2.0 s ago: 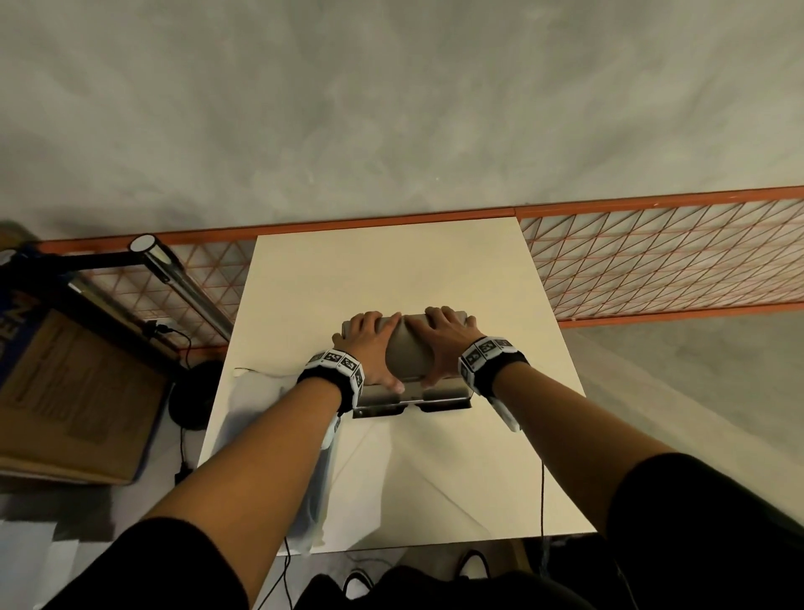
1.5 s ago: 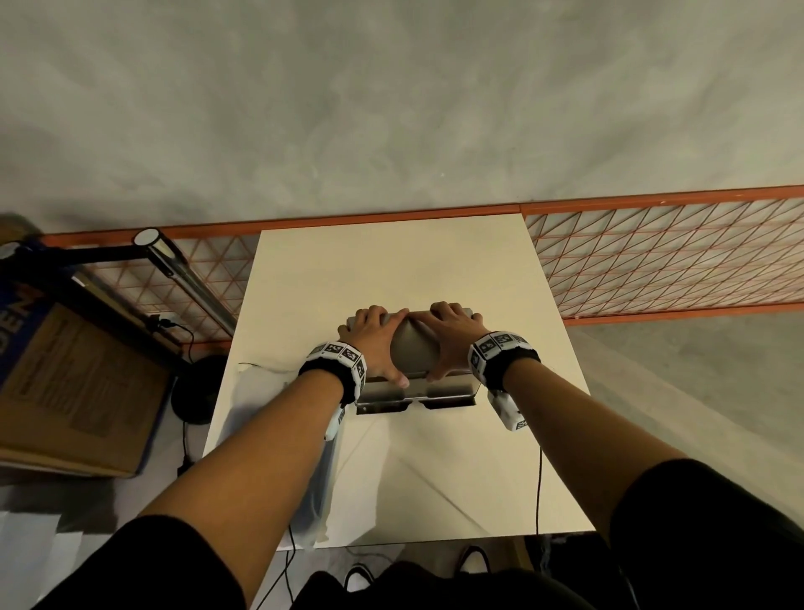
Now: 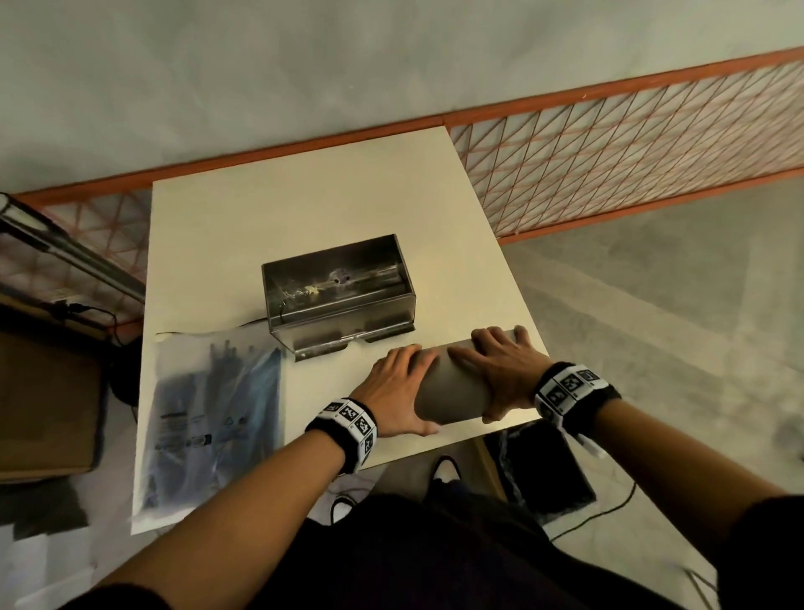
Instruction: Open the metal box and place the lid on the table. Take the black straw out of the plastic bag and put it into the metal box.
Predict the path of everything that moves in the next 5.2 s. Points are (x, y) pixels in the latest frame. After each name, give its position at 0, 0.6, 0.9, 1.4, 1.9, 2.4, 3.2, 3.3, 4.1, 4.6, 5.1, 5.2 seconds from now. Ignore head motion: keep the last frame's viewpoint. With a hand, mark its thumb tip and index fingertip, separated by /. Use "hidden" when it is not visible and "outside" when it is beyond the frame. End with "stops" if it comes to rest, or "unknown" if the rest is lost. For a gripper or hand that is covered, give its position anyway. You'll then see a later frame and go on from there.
curved metal lid: (455, 381) (468, 393) (467, 392) (468, 393) (472, 394) (505, 378) stops
translucent plastic zip bag: (214, 421) (214, 421) (214, 421) (214, 421) (214, 421) (214, 421) (236, 417) (236, 419) (266, 377) (300, 351) (321, 350) (323, 352)
bundle of black straws: (214, 425) (214, 425) (214, 425) (214, 425) (214, 425) (214, 425) (241, 421) (241, 425) (275, 382) (308, 365) (326, 361) (326, 362)
left hand: (440, 429)/(433, 350) (453, 434)/(451, 361) (454, 433)/(449, 364) (453, 435)/(450, 366) (450, 408)/(442, 369) (257, 400)/(263, 401) (226, 439)/(189, 432) (235, 441)/(202, 436) (260, 404)/(221, 372) (296, 359)/(285, 335) (289, 339)/(278, 325) (285, 339)/(277, 338)
right hand: (483, 425)/(447, 347) (500, 435)/(467, 356) (498, 431)/(466, 354) (498, 431)/(466, 355) (474, 413)/(465, 355) (335, 413)/(343, 406) (245, 421)/(270, 400) (238, 424)/(265, 401) (280, 397)/(274, 377) (304, 347)/(308, 318) (335, 329)/(335, 319) (345, 323)/(343, 327)

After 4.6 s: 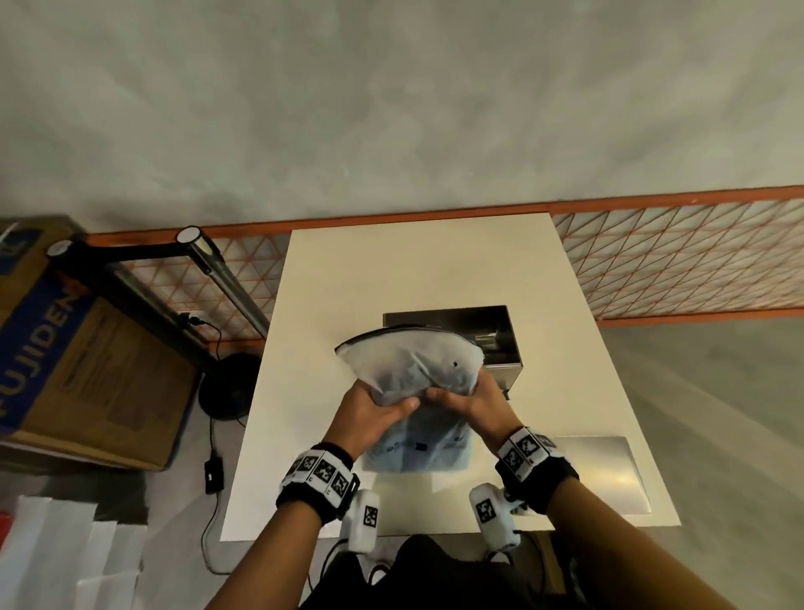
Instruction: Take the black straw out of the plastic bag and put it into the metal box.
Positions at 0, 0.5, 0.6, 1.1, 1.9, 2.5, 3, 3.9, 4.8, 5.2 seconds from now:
translucent plastic zip bag: (415, 397) (431, 400) (432, 403) (432, 410) (438, 412) (456, 429) (459, 429) (455, 422) (442, 420) (440, 422)
bundle of black straws: (417, 413) (431, 412) (431, 413) (431, 421) (437, 421) (459, 429) (460, 429) (454, 426) (442, 423) (440, 424)
left hand: (414, 404)/(407, 380) (409, 384)/(400, 369) (405, 383)/(398, 381) (413, 388)/(405, 393) (399, 356)/(381, 317) (472, 358)/(480, 347) (484, 352)/(483, 348) (471, 352)/(467, 352) (444, 348)/(442, 346) (443, 348)/(442, 346)
right hand: (429, 394)/(433, 368) (455, 383)/(454, 374) (463, 379)/(459, 383) (450, 376)/(446, 397) (459, 380)/(463, 390) (502, 359)/(501, 350) (506, 355)/(501, 358) (514, 351)/(510, 350) (470, 351)/(466, 333) (451, 347)/(447, 348)

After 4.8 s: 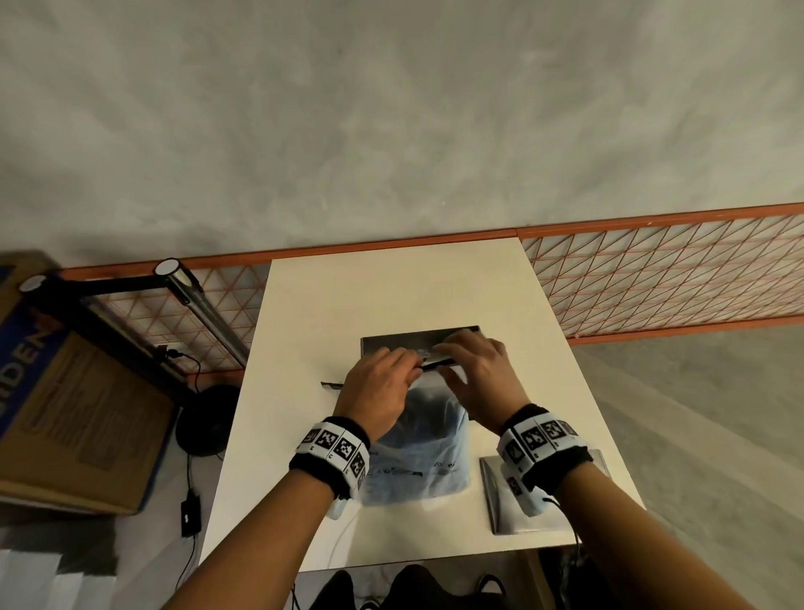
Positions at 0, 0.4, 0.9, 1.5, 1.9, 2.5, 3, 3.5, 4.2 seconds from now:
left hand: (417, 369)/(415, 367) (415, 368)/(415, 367) (391, 372)/(392, 372) (379, 369)/(378, 370) (396, 373)/(396, 371) (365, 378)/(365, 378) (366, 371)/(375, 366) (367, 369)/(377, 365) (344, 366)/(360, 366)
right hand: (442, 370)/(437, 353) (423, 368)/(420, 368) (449, 363)/(449, 370) (458, 356)/(454, 360) (400, 370)/(406, 370) (421, 361)/(423, 370) (416, 359)/(403, 354) (398, 369)/(381, 361) (425, 368)/(416, 366)

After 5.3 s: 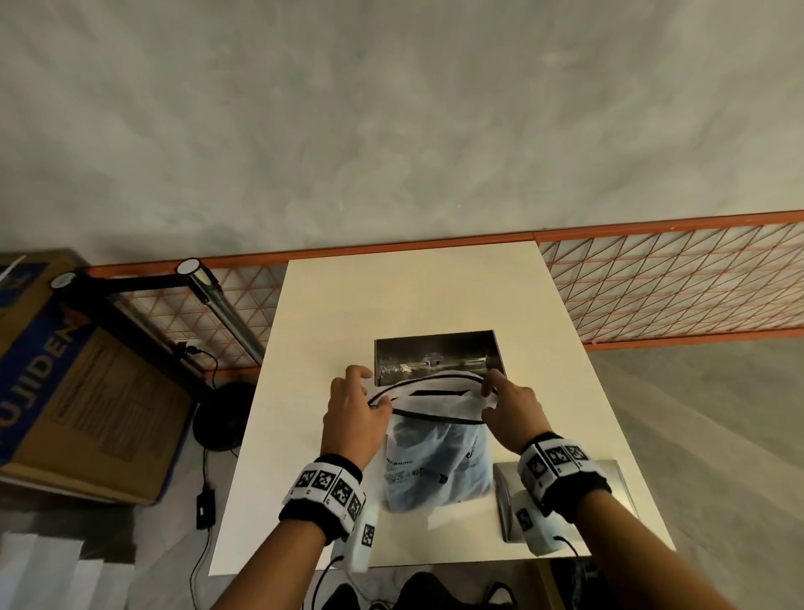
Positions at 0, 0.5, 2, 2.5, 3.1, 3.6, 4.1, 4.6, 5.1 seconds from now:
translucent plastic zip bag: (435, 443) (424, 436) (428, 467) (427, 434) (427, 432) (431, 437) (433, 455) (421, 472) (416, 468)
bundle of black straws: (435, 453) (424, 400) (426, 442) (429, 408) (420, 400) (425, 402) (432, 412) (427, 437) (437, 453)
left hand: (385, 397)/(370, 380) (384, 421)/(394, 394) (397, 392)/(400, 421) (400, 396)/(375, 425) (409, 434)/(402, 412) (410, 441)/(396, 400) (405, 437)/(397, 407) (400, 416)/(410, 409) (406, 402)/(411, 425)
right hand: (491, 413)/(481, 397) (471, 411)/(458, 391) (449, 392)/(439, 409) (466, 400)/(456, 403) (448, 400)/(452, 401) (468, 444)/(458, 422) (464, 421)/(460, 405) (453, 406)/(448, 413) (458, 418)/(454, 421)

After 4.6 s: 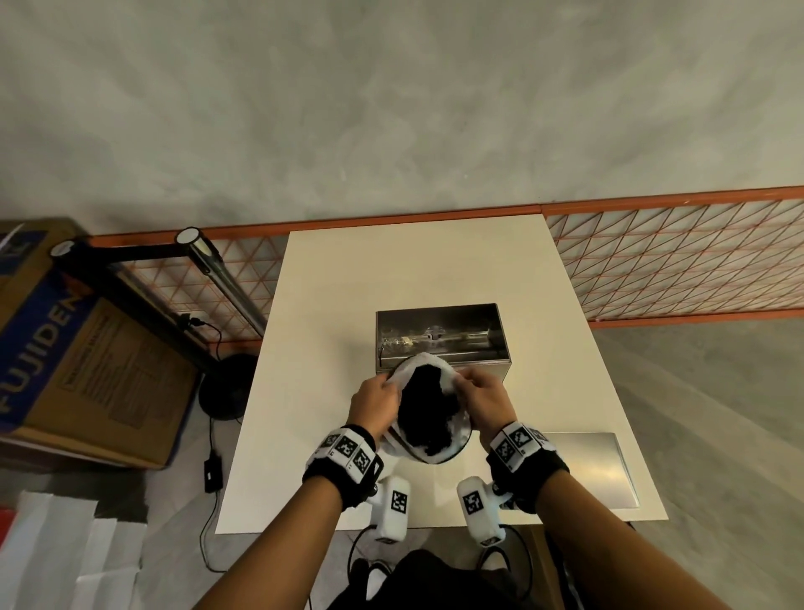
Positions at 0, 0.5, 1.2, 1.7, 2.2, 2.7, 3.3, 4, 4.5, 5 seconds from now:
translucent plastic zip bag: (421, 440) (415, 436) (425, 423) (426, 431) (429, 424) (430, 435) (420, 449) (401, 465) (410, 449) (427, 454)
bundle of black straws: (427, 407) (437, 423) (429, 387) (430, 388) (429, 381) (433, 389) (429, 399) (410, 404) (408, 397) (430, 396)
left hand: (400, 387)/(411, 379) (406, 373)/(411, 395) (397, 374)/(404, 374) (407, 396)/(398, 394) (400, 420)/(417, 383) (395, 419)/(398, 366) (380, 429)/(386, 392) (404, 429)/(395, 400) (396, 431)/(386, 381) (437, 437)/(397, 348)
right hand: (453, 378)/(449, 384) (459, 389)/(454, 392) (460, 376)/(455, 384) (463, 393)/(454, 397) (467, 410)/(458, 393) (452, 426)/(461, 358) (450, 419)/(453, 380) (417, 461)/(424, 390) (423, 419)/(428, 401) (449, 412)/(438, 375)

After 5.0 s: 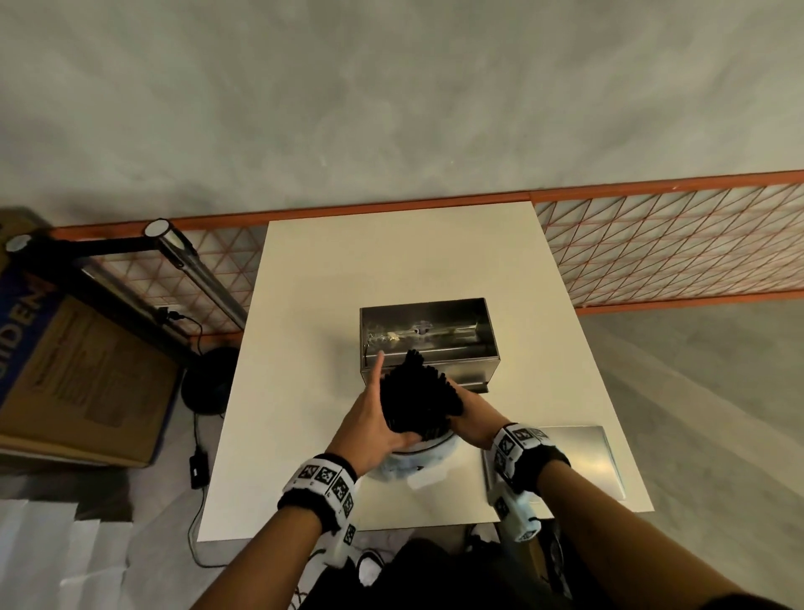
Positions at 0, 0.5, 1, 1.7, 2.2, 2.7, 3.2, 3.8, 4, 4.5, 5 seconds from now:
translucent plastic zip bag: (415, 458) (416, 469) (423, 466) (493, 352) (495, 356) (503, 322) (507, 305) (498, 296) (467, 325) (460, 304) (462, 309)
bundle of black straws: (417, 397) (414, 401) (412, 391) (438, 287) (424, 318) (419, 331) (417, 336) (413, 334) (417, 334) (412, 334) (410, 336)
left hand: (424, 440)/(382, 349) (428, 461)/(397, 373) (421, 439)/(402, 377) (464, 323)/(424, 279) (437, 337)/(413, 313) (396, 311)/(410, 313) (396, 292)/(418, 312) (402, 310)/(416, 321) (399, 309)/(409, 323) (391, 316)/(402, 325) (392, 314)/(402, 328)
right hand: (436, 413)/(425, 374) (419, 455)/(419, 372) (419, 442)/(420, 365) (455, 317)/(451, 267) (451, 332)/(441, 302) (442, 333)/(428, 308) (435, 357)/(417, 307) (412, 335)/(407, 305) (465, 269)/(476, 246) (467, 275)/(484, 276) (486, 285)/(504, 272)

